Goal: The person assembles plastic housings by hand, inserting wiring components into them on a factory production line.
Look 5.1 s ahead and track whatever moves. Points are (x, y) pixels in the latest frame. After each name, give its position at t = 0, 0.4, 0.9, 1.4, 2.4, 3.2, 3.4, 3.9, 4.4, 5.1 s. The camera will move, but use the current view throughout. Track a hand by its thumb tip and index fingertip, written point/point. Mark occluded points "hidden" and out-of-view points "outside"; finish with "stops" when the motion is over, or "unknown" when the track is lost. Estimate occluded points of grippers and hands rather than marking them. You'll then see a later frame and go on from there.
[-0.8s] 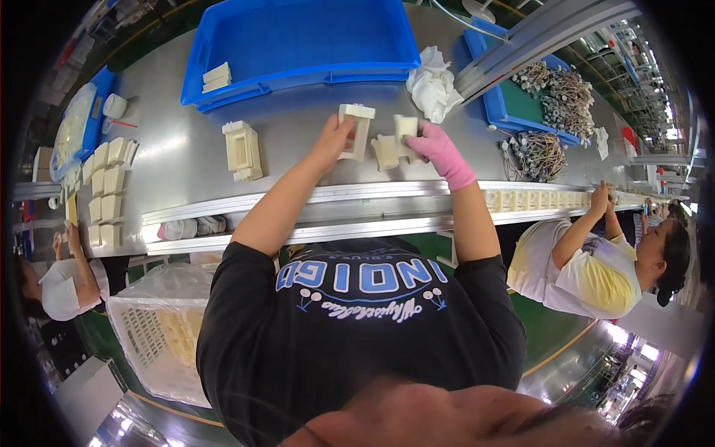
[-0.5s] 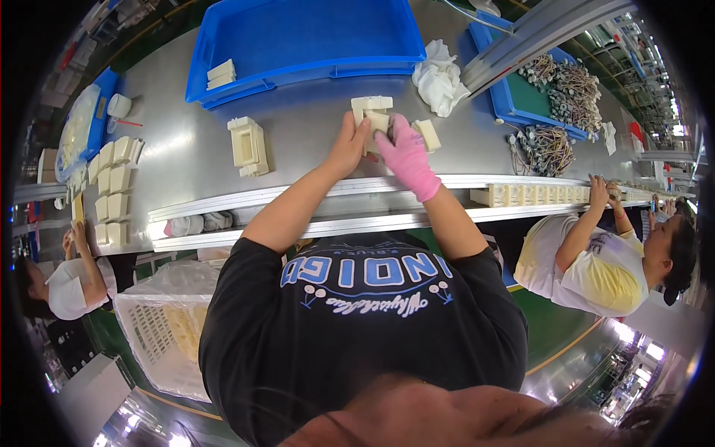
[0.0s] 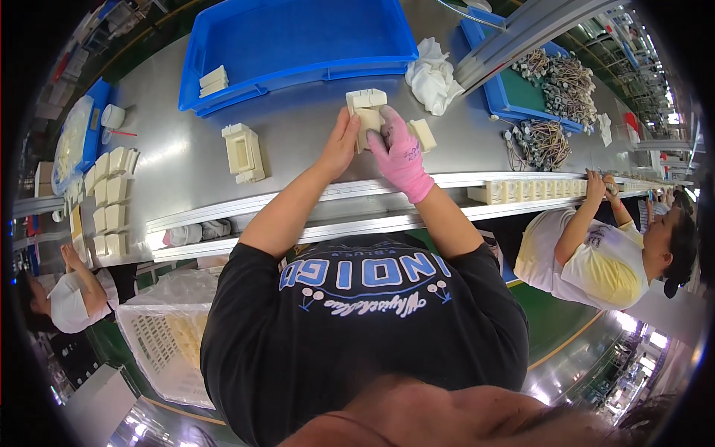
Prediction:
cream plastic housing frame: (365, 116) (368, 128) (428, 196) (442, 195) (472, 195) hidden hidden hidden hidden hidden
cream plastic housing frame: (240, 151) (240, 151) (240, 151) (239, 125) (357, 119) (372, 159) (379, 200) (452, 197) stops
cream plastic housing frame: hidden hidden hidden (246, 159) (246, 159) (246, 159) (246, 159) (246, 159) (295, 124) (358, 116)
small cream plastic insert: (422, 135) (422, 135) (422, 135) (417, 136) (361, 130) hidden hidden hidden hidden hidden
small cream plastic insert: hidden hidden hidden hidden (419, 137) (419, 137) (419, 137) (419, 137) (411, 135) (363, 127)
left hand: (355, 115)/(365, 108) (373, 129)/(372, 120) (294, 134)/(295, 108) (231, 116)/(232, 102) (349, 119)/(356, 113) (377, 155)/(383, 156) (353, 177)/(360, 169) (246, 158)/(259, 158) (295, 119)/(298, 111) (343, 120)/(354, 112)
right hand: (372, 134)/(384, 110) (380, 143)/(380, 115) (432, 184)/(435, 165) (421, 130)/(431, 120) (363, 138)/(372, 117) (393, 150)/(388, 119) (397, 194)/(388, 179) (433, 151)/(433, 136) (415, 130)/(423, 118) (364, 139)/(376, 111)

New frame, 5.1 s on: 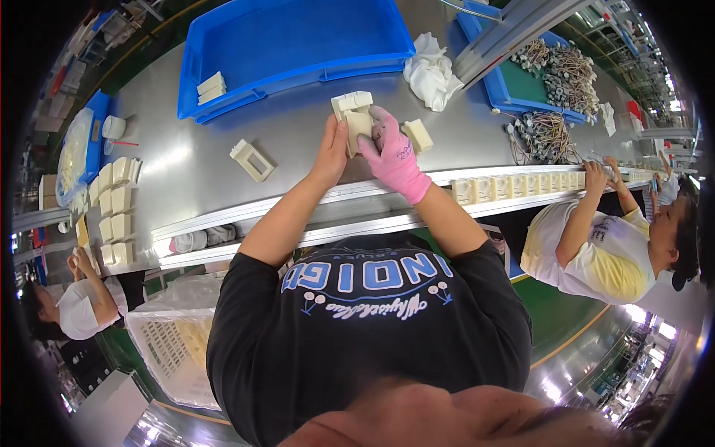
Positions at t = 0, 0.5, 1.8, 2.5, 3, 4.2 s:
cream plastic housing frame: (352, 117) (358, 132) (448, 200) (448, 200) hidden hidden
cream plastic housing frame: (252, 160) (252, 160) (308, 129) (359, 119) (365, 130) hidden
small cream plastic insert: (418, 135) (418, 135) (410, 131) (365, 126) hidden hidden
left hand: (341, 121)/(351, 112) (359, 131)/(360, 123) (307, 107)/(313, 98) (352, 120)/(359, 115) (363, 128)/(368, 124) (349, 144)/(348, 140)
right hand: (362, 139)/(373, 111) (373, 148)/(366, 119) (417, 133)/(423, 117) (366, 136)/(374, 113) (374, 145)/(369, 118) (396, 202)/(386, 177)

